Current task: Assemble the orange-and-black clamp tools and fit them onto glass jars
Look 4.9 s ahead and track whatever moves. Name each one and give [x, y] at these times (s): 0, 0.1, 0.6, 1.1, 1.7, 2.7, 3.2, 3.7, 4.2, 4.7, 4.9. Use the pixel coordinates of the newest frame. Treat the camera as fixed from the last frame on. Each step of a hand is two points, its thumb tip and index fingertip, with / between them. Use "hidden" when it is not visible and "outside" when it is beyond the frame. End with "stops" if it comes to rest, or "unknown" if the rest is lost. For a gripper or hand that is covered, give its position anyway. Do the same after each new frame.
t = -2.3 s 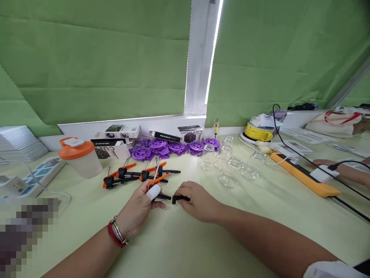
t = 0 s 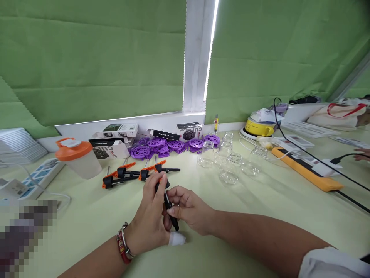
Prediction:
orange-and-black clamp tool: [164, 192] [164, 191] [164, 193] [165, 194] [157, 197] [158, 211] stops
black plastic handle piece: [173, 221] [174, 220] [173, 223] [173, 223] [161, 211] hidden hidden hidden hidden hidden hidden
left hand: [180, 231]/[166, 175] [180, 228]/[169, 176] [179, 230]/[174, 179] [178, 230]/[172, 182] [169, 218]/[164, 179] [163, 191]/[170, 190] [164, 189]/[174, 193] [166, 193]/[169, 200] [166, 195]/[169, 201] stops
right hand: [167, 211]/[165, 200] [167, 211]/[165, 200] [167, 213]/[165, 201] [168, 210]/[164, 203] [183, 184]/[180, 181] [181, 188]/[181, 190] [169, 196]/[169, 195] [160, 204]/[158, 202] [161, 209]/[163, 201] stops

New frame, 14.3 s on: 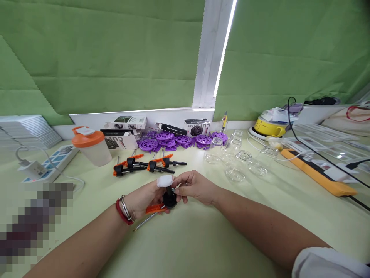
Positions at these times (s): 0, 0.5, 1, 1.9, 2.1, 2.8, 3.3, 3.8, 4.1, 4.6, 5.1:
orange-and-black clamp tool: [166, 201] [166, 201] [167, 200] [169, 171] [180, 154] stops
black plastic handle piece: hidden hidden hidden [182, 196] [191, 161] [193, 161] [199, 163] stops
left hand: [175, 178]/[183, 193] [175, 180]/[184, 189] [173, 178]/[182, 190] [185, 205]/[173, 162] [170, 181]/[159, 154] [161, 178]/[155, 160] [176, 210]/[179, 175] unknown
right hand: [173, 193]/[171, 189] [174, 194]/[171, 191] [174, 193]/[170, 190] [172, 188]/[179, 194] [190, 164]/[188, 166] [195, 162]/[194, 162] [182, 192]/[179, 167] [188, 208]/[180, 179] [181, 197]/[176, 169] [167, 177]/[166, 157] [169, 178]/[166, 159]

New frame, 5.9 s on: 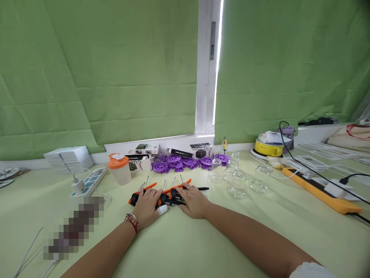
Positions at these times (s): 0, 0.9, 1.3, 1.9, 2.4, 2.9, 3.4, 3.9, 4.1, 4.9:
orange-and-black clamp tool: [187, 185] [189, 196] [189, 196] [189, 196] [189, 194] [189, 195] [192, 196] [171, 190] [163, 190] [181, 200]
black plastic handle piece: [203, 188] [206, 200] [206, 200] [206, 199] [205, 198] [206, 199] [209, 199] [190, 187] [183, 185] [202, 199]
clear glass jar: [236, 189] [236, 189] [236, 189] [236, 189] [236, 183] [232, 186] [229, 187] [217, 179] [207, 182] [201, 193]
orange-and-black clamp tool: [134, 198] [130, 209] stops
orange-and-black clamp tool: [146, 189] [144, 200] stops
orange-and-black clamp tool: [162, 198] [162, 208] [162, 208] [162, 208] hidden hidden hidden hidden hidden hidden
orange-and-black clamp tool: [174, 193] [174, 203] [174, 203] [174, 203] [174, 203] [174, 203] [174, 203] [174, 203] [174, 203] hidden
left hand: [167, 206]/[165, 192] [165, 217]/[163, 201] [166, 214]/[164, 199] [166, 208]/[164, 193] [191, 201]/[191, 190] [191, 202]/[192, 193] [195, 205]/[193, 197] [180, 194]/[174, 181] [174, 195]/[167, 181] [187, 207]/[184, 191]
right hand: [181, 207]/[175, 189] [179, 220]/[175, 197] [179, 219]/[175, 196] [190, 208]/[187, 187] [233, 189]/[250, 175] [229, 195]/[237, 178] [227, 198]/[232, 180] [221, 192]/[224, 172] [216, 175]/[218, 171] [212, 184]/[211, 186]

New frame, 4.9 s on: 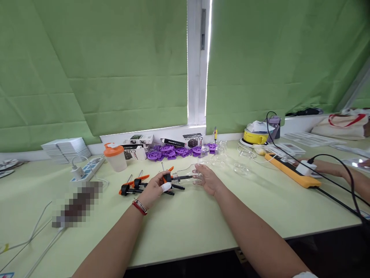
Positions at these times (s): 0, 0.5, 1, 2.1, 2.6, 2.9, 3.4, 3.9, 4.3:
right hand: [196, 165]/[196, 167] [193, 168]/[194, 169] [192, 169]/[193, 168] [196, 166]/[192, 172] [196, 168]/[192, 172] [195, 171]/[192, 166] [194, 172]/[192, 168] [194, 172]/[191, 168] [193, 175]/[190, 172]

